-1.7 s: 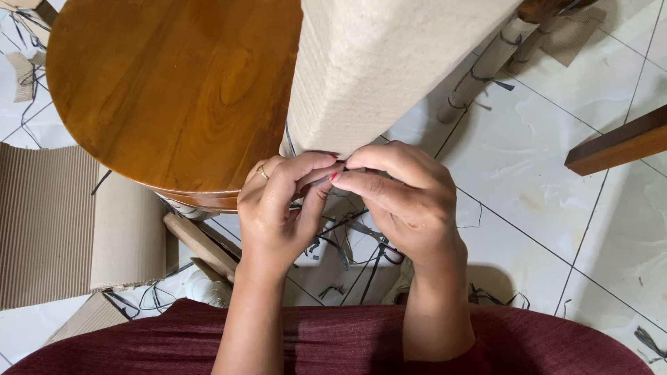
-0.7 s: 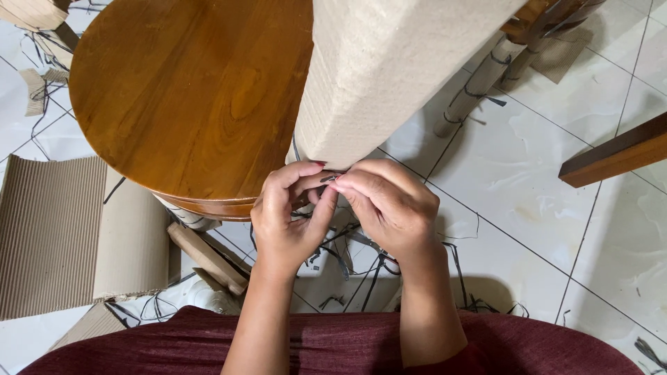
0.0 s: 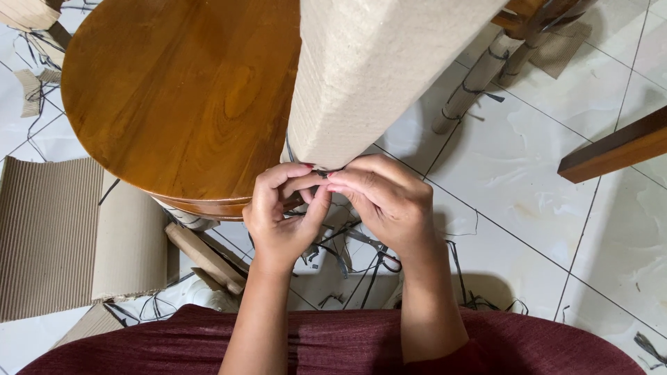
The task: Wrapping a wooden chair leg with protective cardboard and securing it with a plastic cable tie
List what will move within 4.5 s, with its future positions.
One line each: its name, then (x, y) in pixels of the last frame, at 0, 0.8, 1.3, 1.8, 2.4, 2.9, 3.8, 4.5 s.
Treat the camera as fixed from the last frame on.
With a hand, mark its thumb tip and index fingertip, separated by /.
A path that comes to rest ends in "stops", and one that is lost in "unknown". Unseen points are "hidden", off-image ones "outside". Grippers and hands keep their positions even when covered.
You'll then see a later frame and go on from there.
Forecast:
left hand: (328, 177)/(303, 167) (330, 178)/(319, 178) (328, 176)/(327, 185) (324, 176)/(328, 187) (326, 178)/(330, 188) (321, 180)/(331, 190) (333, 175)/(324, 180) (332, 172)/(315, 179)
right hand: (336, 178)/(329, 180) (332, 176)/(330, 176) (332, 179)/(333, 176) (331, 180)/(335, 178) (329, 183)/(334, 179) (330, 184)/(336, 180) (340, 173)/(342, 175) (350, 168)/(331, 175)

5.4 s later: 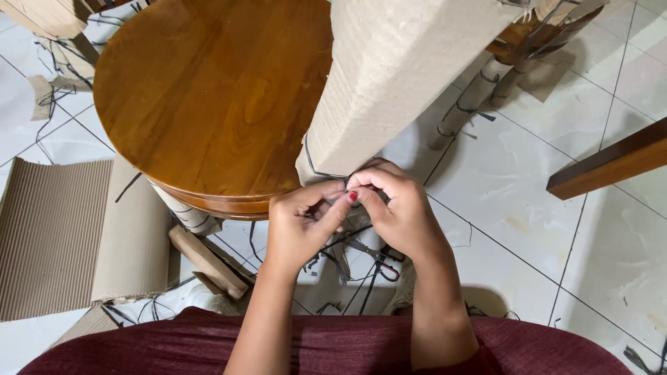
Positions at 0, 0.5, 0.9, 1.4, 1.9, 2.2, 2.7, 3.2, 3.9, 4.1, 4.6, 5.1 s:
left hand: (350, 196)/(347, 186) (341, 188)/(341, 184) (328, 186)/(330, 182) (338, 186)/(336, 182) (339, 185)/(340, 180) (338, 185)/(341, 180) (338, 185)/(341, 180) (338, 184)/(341, 180) (337, 185)/(339, 180) (338, 185)/(340, 180) (337, 184)/(337, 179) (334, 187)/(335, 185)
right hand: (353, 186)/(350, 189) (354, 180)/(353, 180) (359, 165)/(368, 167) (367, 173)/(363, 168) (349, 181)/(354, 174) (350, 178)/(356, 178) (352, 183)/(355, 181) (350, 185)/(353, 182) (351, 188)/(354, 187) (349, 189)/(353, 187) (346, 188)/(353, 187) (345, 192)/(350, 195)

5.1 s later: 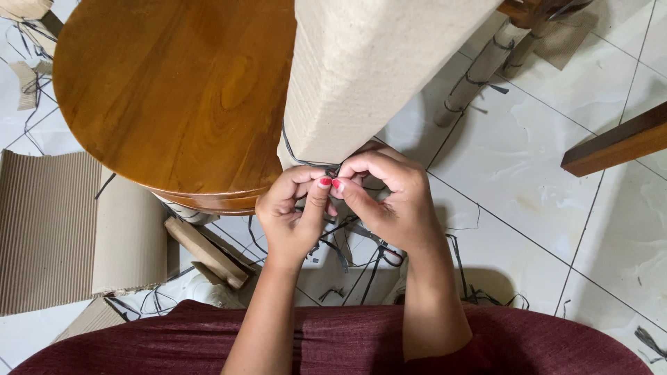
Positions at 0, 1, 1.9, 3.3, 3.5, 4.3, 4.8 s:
short black plastic tie: (323, 166) (327, 166) (329, 172) (329, 166) (335, 173) (325, 157) (324, 167)
left hand: (324, 176)/(326, 175) (326, 174)/(334, 171) (318, 169)/(322, 182) (332, 172)/(301, 140) (330, 173)/(299, 141) (328, 169)/(297, 156) (330, 175)/(285, 172)
right hand: (335, 183)/(340, 186) (337, 186)/(346, 193) (344, 158)/(349, 166) (343, 176)/(335, 178) (332, 193)/(331, 188) (341, 165)/(331, 166) (343, 166)/(333, 172)

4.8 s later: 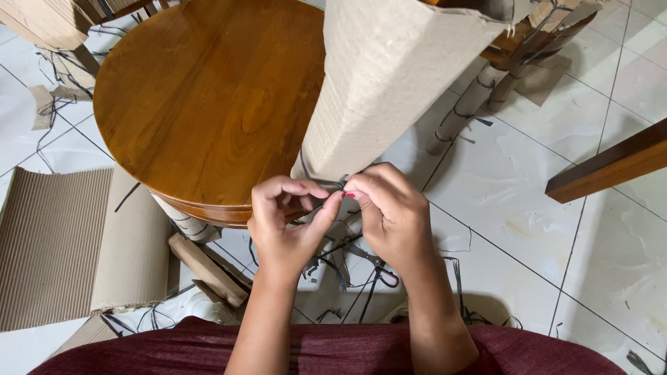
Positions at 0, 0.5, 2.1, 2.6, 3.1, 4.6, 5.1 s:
short black plastic tie: (336, 184) (329, 188) (323, 175) stops
left hand: (341, 191)/(302, 187) (337, 202)/(285, 172) unknown
right hand: (353, 183)/(344, 188) (347, 195)/(341, 202) (332, 286)/(332, 279) (324, 311)/(320, 311) (298, 305)/(293, 282) (434, 193)/(423, 184) (405, 130)/(405, 109)

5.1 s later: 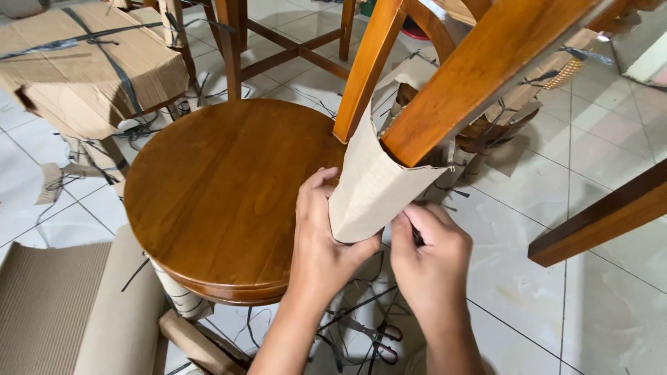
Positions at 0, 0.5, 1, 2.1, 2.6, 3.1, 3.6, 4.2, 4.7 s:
long black plastic tie: hidden (321, 141) (261, 195) (350, 271) (358, 271) (350, 270) (343, 269) (333, 253) (335, 263)
left hand: (378, 235)/(346, 185) (331, 196)/(334, 161) (294, 192)/(302, 196) (356, 276)/(368, 255) (350, 266)/(359, 273) (345, 264)/(350, 270) (334, 258)/(344, 269) (282, 239)/(285, 227) (308, 262)/(314, 263)
right hand: (400, 221)/(400, 204) (395, 216)/(379, 208) (384, 215)/(365, 196) (339, 294)/(339, 286) (343, 290)/(364, 271) (351, 279)/(356, 266) (352, 280)/(355, 270) (360, 281)/(346, 276) (349, 285)/(346, 281)

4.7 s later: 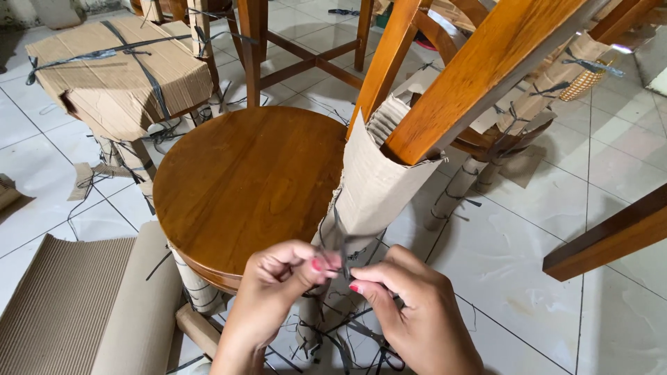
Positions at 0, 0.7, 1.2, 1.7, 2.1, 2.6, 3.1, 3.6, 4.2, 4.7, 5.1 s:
long black plastic tie: (345, 266) (346, 265) (340, 261) (333, 261) (335, 260) (347, 270) (344, 268) (299, 266) (329, 276) (330, 245) (330, 248)
left hand: (319, 264)/(325, 265) (343, 272)/(357, 261) (338, 260)/(356, 256) (334, 265)/(347, 271) (338, 269)/(349, 267) (352, 275)/(360, 285) (347, 275)/(355, 275) (291, 260)/(303, 260) (330, 271)/(353, 256) (338, 266)/(344, 270) (326, 251)/(331, 248)
right hand: (359, 287)/(356, 282) (369, 278)/(364, 274) (374, 277)/(358, 279) (368, 363)/(353, 312) (395, 222)/(403, 192) (404, 306)/(385, 306) (391, 269)/(376, 243) (368, 293)/(363, 303) (315, 327)/(309, 314) (332, 279)/(336, 257) (345, 281)/(333, 265)

